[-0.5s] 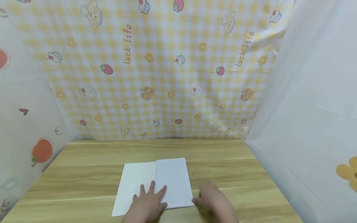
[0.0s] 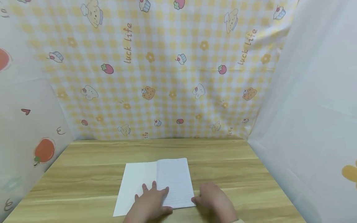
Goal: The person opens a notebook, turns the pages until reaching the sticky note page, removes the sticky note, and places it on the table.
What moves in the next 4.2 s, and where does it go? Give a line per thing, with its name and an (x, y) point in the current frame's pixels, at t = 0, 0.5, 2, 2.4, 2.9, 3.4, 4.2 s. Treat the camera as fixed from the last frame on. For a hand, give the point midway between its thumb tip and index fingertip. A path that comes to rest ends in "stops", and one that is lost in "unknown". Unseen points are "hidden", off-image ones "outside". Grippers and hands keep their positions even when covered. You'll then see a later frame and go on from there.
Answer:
left hand: (168, 202) (169, 199) (166, 202) (166, 202) (165, 194) (154, 196) (159, 197)

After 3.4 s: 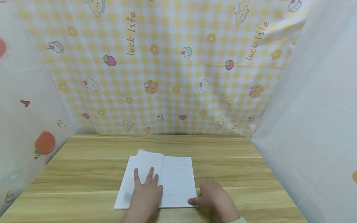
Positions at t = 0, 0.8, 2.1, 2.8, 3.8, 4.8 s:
blue sticky note: hidden hidden (179, 177) (179, 177) (180, 173) (173, 172)
right hand: (195, 202) (195, 201) (193, 204) (193, 204) (167, 180) (175, 175)

